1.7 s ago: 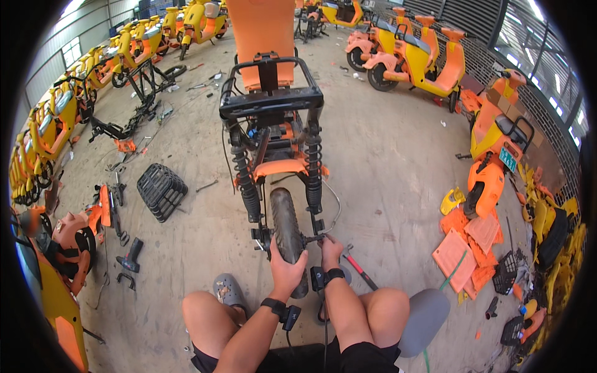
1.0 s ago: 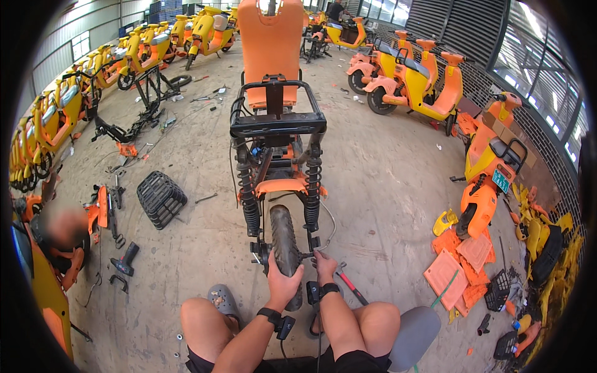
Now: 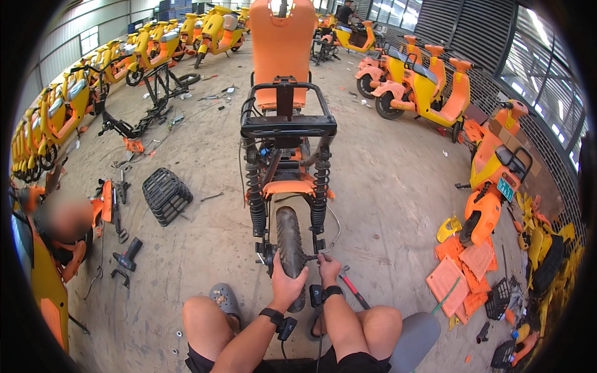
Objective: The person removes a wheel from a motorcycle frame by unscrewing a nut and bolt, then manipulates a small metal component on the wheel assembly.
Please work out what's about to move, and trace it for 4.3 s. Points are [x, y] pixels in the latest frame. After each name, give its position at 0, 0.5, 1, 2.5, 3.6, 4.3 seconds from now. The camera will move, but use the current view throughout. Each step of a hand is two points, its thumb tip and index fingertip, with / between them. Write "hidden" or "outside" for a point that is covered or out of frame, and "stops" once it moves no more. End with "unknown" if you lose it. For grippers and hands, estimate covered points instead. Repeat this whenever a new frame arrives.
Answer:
right hand: [319, 255]/[321, 256] [319, 255]/[321, 255] [318, 255]/[321, 254] [328, 251]/[328, 251] [343, 255]/[341, 250] [302, 230]/[309, 228]

